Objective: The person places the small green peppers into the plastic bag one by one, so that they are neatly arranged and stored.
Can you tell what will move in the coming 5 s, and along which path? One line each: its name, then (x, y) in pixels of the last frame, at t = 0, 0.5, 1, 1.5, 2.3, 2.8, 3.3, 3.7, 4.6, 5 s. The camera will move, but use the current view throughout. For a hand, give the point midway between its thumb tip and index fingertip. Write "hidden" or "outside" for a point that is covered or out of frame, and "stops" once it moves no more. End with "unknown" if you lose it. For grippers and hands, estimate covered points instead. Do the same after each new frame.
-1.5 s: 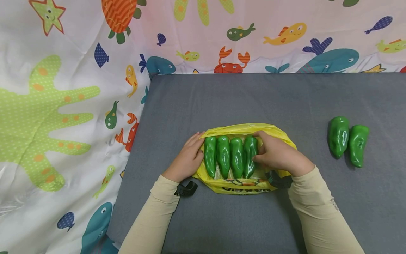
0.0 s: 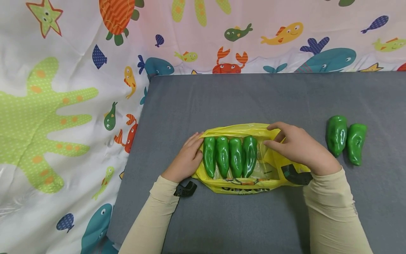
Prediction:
small green pepper: (337, 135) (337, 135) (337, 135) (337, 135) (337, 135) (332, 134) (325, 134) (321, 135) (320, 136) (316, 136)
right hand: (265, 136) (279, 129) (301, 122) (321, 119) (335, 124) (333, 126) (327, 129) (325, 129) (326, 133) (320, 132)

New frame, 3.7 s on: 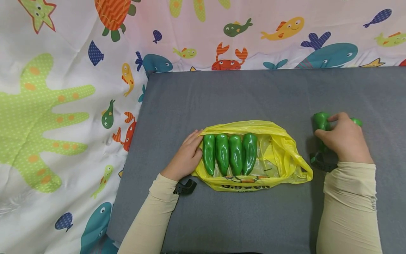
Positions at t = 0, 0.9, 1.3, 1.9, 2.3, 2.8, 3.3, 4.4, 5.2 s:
small green pepper: (322, 132) (321, 133) (317, 133) (313, 132) (304, 132) (291, 139) (279, 145) (269, 151) (266, 152)
right hand: (326, 126) (327, 130) (321, 130) (316, 127) (307, 129) (294, 135) (281, 143) (271, 146) (269, 142)

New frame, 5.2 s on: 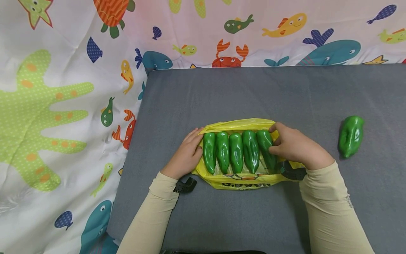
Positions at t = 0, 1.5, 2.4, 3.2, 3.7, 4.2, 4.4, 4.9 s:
small green pepper: (351, 136) (351, 136) (351, 136) (350, 135) (350, 136) (342, 136) (339, 136) (335, 134)
right hand: (270, 141) (292, 128) (337, 122) (357, 128) (358, 129) (350, 131) (347, 132) (340, 128)

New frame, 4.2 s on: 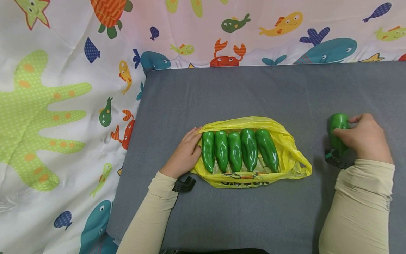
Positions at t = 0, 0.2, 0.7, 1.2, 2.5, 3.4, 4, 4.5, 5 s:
small green pepper: (339, 133) (336, 133) (332, 131) (327, 129) (270, 141) (251, 147) (245, 147) (243, 147) (247, 150)
right hand: (347, 129) (344, 129) (337, 125) (331, 121) (270, 129) (251, 141) (245, 143) stops

